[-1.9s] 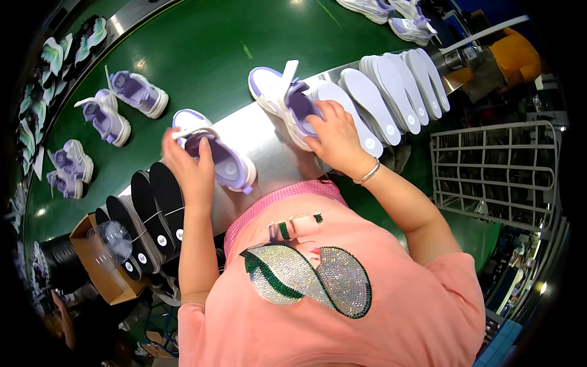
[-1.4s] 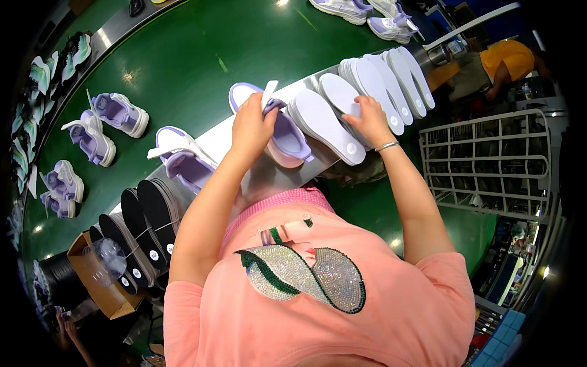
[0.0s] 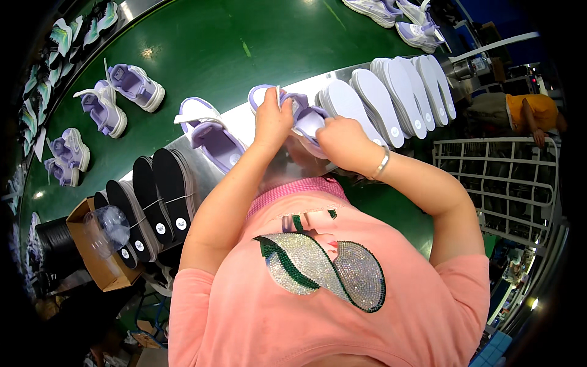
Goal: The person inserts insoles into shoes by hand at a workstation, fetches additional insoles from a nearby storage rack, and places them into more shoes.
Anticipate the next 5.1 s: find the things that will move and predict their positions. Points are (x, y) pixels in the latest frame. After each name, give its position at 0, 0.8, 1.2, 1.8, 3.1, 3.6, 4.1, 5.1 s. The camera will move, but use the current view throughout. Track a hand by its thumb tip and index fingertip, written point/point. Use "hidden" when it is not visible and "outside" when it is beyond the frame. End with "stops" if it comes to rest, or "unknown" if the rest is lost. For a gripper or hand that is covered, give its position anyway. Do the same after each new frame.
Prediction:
white and purple sneaker: (211, 136) (211, 136) (211, 136) (211, 136) (211, 136) (211, 136) (224, 132) (158, 76)
white and purple sneaker: (295, 119) (294, 120) (301, 123) (295, 134) (303, 141) (324, 138) (286, 133) (214, 47)
pale lavender insole: (316, 126) (317, 129) (317, 130) (313, 141) (315, 155) hidden hidden hidden
left hand: (289, 100)/(279, 92) (294, 102)/(287, 96) (298, 103)/(289, 97) (278, 126)/(272, 121) (298, 112)/(281, 100) (123, 201)/(120, 195) (273, 158)/(238, 132) (243, 117)/(233, 98)
right hand: (327, 144)/(330, 142) (310, 137)/(313, 136) (337, 158)/(340, 155) (334, 145)/(327, 132) (323, 117)/(322, 119) (362, 142)/(360, 130) (309, 149)/(305, 127) (309, 91)/(304, 89)

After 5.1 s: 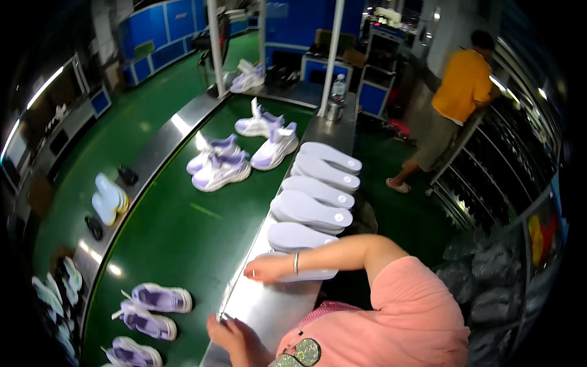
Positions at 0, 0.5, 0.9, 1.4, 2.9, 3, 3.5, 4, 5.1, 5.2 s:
white and purple sneaker: (221, 172) (221, 172) (236, 162) (231, 266) (254, 345) (252, 345) (252, 351) (252, 342) (255, 338) (256, 337)
white and purple sneaker: (211, 152) (211, 152) (233, 130) (214, 186) (264, 322) stops
pale lavender insole: (282, 292) (282, 292) hidden hidden (296, 299) (278, 337) (270, 333) hidden (275, 325) (276, 325)
left hand: (230, 322)/(213, 316) (263, 326)/(250, 322) (270, 309)/(257, 303) (280, 299)/(261, 297) (243, 328)/(231, 325) (243, 329)/(230, 324) (249, 329)/(231, 327) (259, 332)/(236, 325) (261, 332)/(240, 324) (262, 332)/(241, 324)
right hand: (252, 280)/(249, 278) (245, 151)/(244, 144) (265, 132)/(261, 127) (256, 190)/(259, 185) (298, 294)/(300, 286) (297, 330)/(298, 327) (288, 332)/(282, 326) (276, 330)/(274, 326) (303, 321)/(301, 318) (304, 321)/(298, 317)

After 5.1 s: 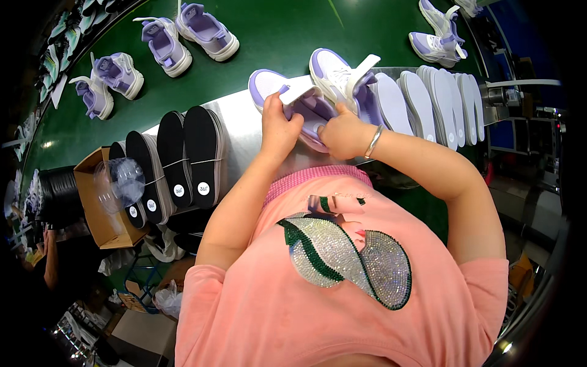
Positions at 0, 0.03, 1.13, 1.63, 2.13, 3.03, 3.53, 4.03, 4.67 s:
white and purple sneaker: (293, 108) (294, 109) (294, 110) (303, 109) (295, 108) (266, 91) stops
white and purple sneaker: (347, 88) (347, 88) (347, 88) (347, 88) (343, 93) (325, 103) (327, 105) (325, 101) (294, 106)
pale lavender insole: (314, 122) (314, 123) hidden (321, 127) hidden hidden (270, 120) stops
pale lavender insole: (418, 106) (418, 106) (418, 106) (418, 106) (418, 106) (415, 105) (362, 133) (347, 108) (345, 112)
left hand: (296, 114)/(286, 89) (296, 115)/(287, 90) (302, 120)/(294, 97) (302, 115)/(298, 91) (302, 132)/(308, 108) (325, 76)/(316, 69) (327, 84)/(317, 80) (319, 84)/(309, 79) (290, 96)/(287, 89)
right hand: (338, 147)/(337, 144) (338, 148)/(335, 141) (323, 135)/(325, 134) (348, 149)/(344, 148) (373, 125)/(374, 113) (414, 119)/(426, 113) (348, 127)/(357, 130) (353, 130)/(360, 125) (301, 129)/(302, 123)

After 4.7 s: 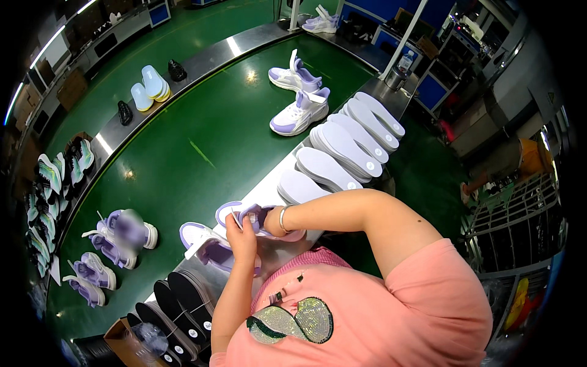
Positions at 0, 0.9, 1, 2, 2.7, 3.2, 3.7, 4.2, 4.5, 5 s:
white and purple sneaker: (209, 248) (209, 248) (209, 248) (209, 248) (209, 248) (224, 239) (158, 215) (157, 224) stops
white and purple sneaker: (255, 221) (275, 210) (272, 216) (277, 211) (281, 208) (270, 207) (196, 200) (176, 202) stops
white and purple sneaker: (299, 115) (299, 115) (299, 115) (299, 115) (299, 115) (299, 115) (299, 115) (299, 115) (299, 113) (209, 243)
white and purple sneaker: (294, 78) (294, 78) (294, 78) (294, 78) (294, 78) (294, 78) (294, 78) (294, 78) (288, 68) (204, 198)
pale lavender insole: (291, 208) (294, 211) (292, 221) hidden (302, 209) (290, 216) (237, 203) (187, 188) (187, 188) hidden
left hand: (246, 217)/(240, 213) (262, 207)/(252, 203) (259, 218)/(249, 213) (265, 206)/(254, 203) (268, 202)/(259, 198) (271, 242)/(239, 233) (181, 216)/(153, 200) (261, 232)/(249, 223) (264, 228)/(252, 219) (291, 215)/(250, 210)
right hand: (274, 233)/(272, 227) (324, 223)/(325, 223) (304, 219)/(302, 219) (302, 219)/(306, 214) (329, 222)/(326, 220) (303, 241)/(299, 232) (271, 202)/(265, 193) (341, 86)/(335, 79) (333, 79)/(332, 74) (290, 144)/(297, 140)

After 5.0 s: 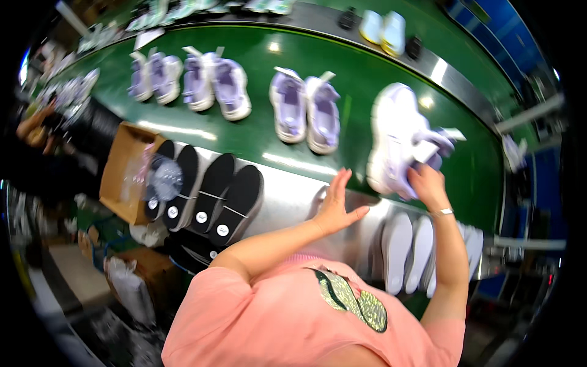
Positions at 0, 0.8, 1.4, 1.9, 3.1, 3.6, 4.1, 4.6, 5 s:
white and purple sneaker: (390, 151) (339, 199) (340, 199) (343, 203) (350, 203) (357, 224) (357, 224) (357, 224) hidden
white and purple sneaker: (413, 128) (378, 204) (378, 204) (378, 204) (375, 203) (384, 223) (384, 223) (384, 223) hidden
left hand: (363, 211)/(346, 174) (338, 175)/(339, 169) (338, 172)/(333, 173) (335, 161)/(337, 177) (321, 197)/(316, 178) (290, 231)/(283, 219) (298, 288)/(289, 278) (281, 314)/(274, 308) (177, 357)/(174, 354)
right hand: (413, 173)/(417, 177) (388, 234)/(397, 230) (381, 227)/(388, 222) (345, 185)/(346, 179) (371, 208)/(376, 191) (426, 232)/(439, 227) (429, 242)/(438, 234) (330, 321)/(326, 315) (259, 351)/(254, 344)

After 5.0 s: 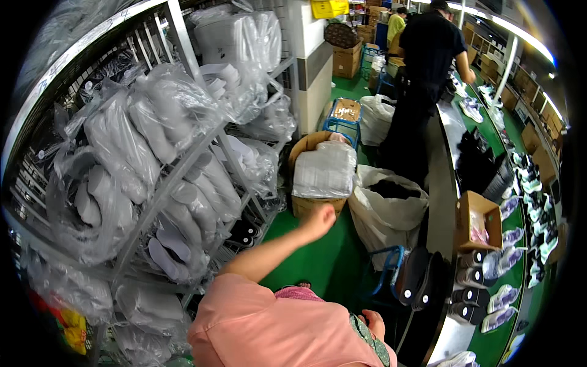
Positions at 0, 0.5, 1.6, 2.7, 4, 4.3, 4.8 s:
white and purple sneaker: (469, 352) (469, 352) (469, 352) (469, 352) (469, 352) (469, 352) (468, 339)
pale lavender insole: hidden hidden hidden (415, 224) (469, 351) (474, 354) (471, 350)
left hand: (333, 220)/(332, 214) (233, 65)/(224, 63) (214, 81)/(205, 77) (389, 227)/(405, 227) (460, 352)/(459, 354) (467, 340)/(464, 340) (466, 344)/(471, 343)
right hand: (362, 322)/(368, 316) (344, 295)/(349, 290) (357, 298)/(360, 292) (407, 243)/(400, 233) (460, 357)/(463, 362) (467, 358)/(467, 361) (461, 348)/(459, 350)

